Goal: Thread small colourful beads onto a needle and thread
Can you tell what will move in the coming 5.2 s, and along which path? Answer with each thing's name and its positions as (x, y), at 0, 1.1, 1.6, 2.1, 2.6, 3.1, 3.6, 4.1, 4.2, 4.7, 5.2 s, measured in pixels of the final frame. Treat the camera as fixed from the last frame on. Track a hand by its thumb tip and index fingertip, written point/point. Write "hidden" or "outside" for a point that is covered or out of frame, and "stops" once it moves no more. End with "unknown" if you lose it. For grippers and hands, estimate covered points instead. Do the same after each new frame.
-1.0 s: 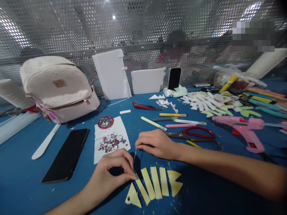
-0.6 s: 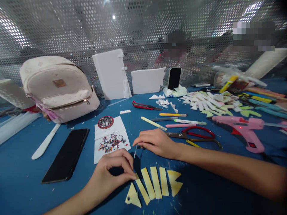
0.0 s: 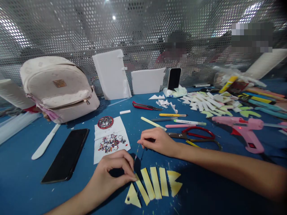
needle and thread with beads: (137, 153) (139, 150) (138, 150) (138, 149) (138, 150) (137, 151) (137, 151) (137, 151) (137, 150) (138, 150) (140, 148)
right hand: (137, 142)/(145, 149) (139, 134)/(147, 141) (138, 134)/(145, 139) (138, 135)/(144, 139) (138, 136)/(143, 137) (137, 139)/(143, 138) (136, 140)/(143, 139) (136, 139)/(142, 138) (137, 138)/(141, 139) (138, 132)/(140, 135) (143, 126)/(141, 127)

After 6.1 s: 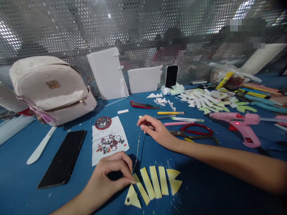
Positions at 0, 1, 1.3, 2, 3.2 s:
needle and thread with beads: (138, 148) (132, 166) (132, 165) (134, 150) (134, 150)
left hand: (138, 178)/(136, 184) (132, 168)/(132, 173) stops
right hand: (141, 125)/(138, 126) (133, 166)/(132, 164) (133, 163)/(133, 163) (134, 147)/(135, 149) (134, 149)/(134, 149)

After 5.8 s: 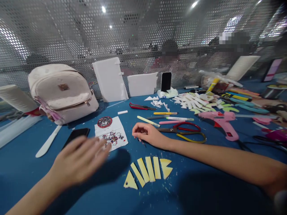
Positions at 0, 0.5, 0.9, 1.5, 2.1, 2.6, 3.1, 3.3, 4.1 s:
left hand: (101, 147)/(105, 142) (103, 139)/(101, 141) (102, 139)/(100, 141) (103, 138)/(101, 140) (103, 136)/(100, 138) (102, 136)/(99, 137) (100, 135)/(98, 136) (98, 139)/(97, 139) (100, 148)/(100, 150)

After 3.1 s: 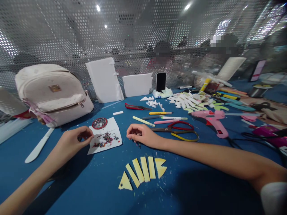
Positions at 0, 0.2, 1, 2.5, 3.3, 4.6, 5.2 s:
left hand: (94, 137)/(92, 138) (92, 141)/(91, 141) (94, 150)/(95, 152) (95, 145)/(108, 142) (88, 145)/(104, 143) (94, 154)/(96, 155) (92, 152)/(102, 144)

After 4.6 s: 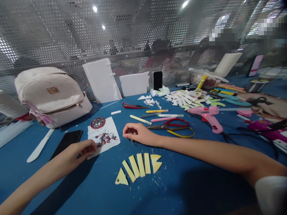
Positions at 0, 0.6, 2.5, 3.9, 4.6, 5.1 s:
left hand: (92, 152)/(95, 153) (90, 151)/(100, 142) (80, 161)/(92, 155) (109, 145)/(114, 136) (116, 144)/(116, 132) (115, 145)/(115, 133)
right hand: (123, 136)/(125, 137) (123, 136)/(125, 136) (123, 136)/(125, 137) (123, 137)/(125, 138) (128, 139)/(129, 139) (130, 137)/(131, 139)

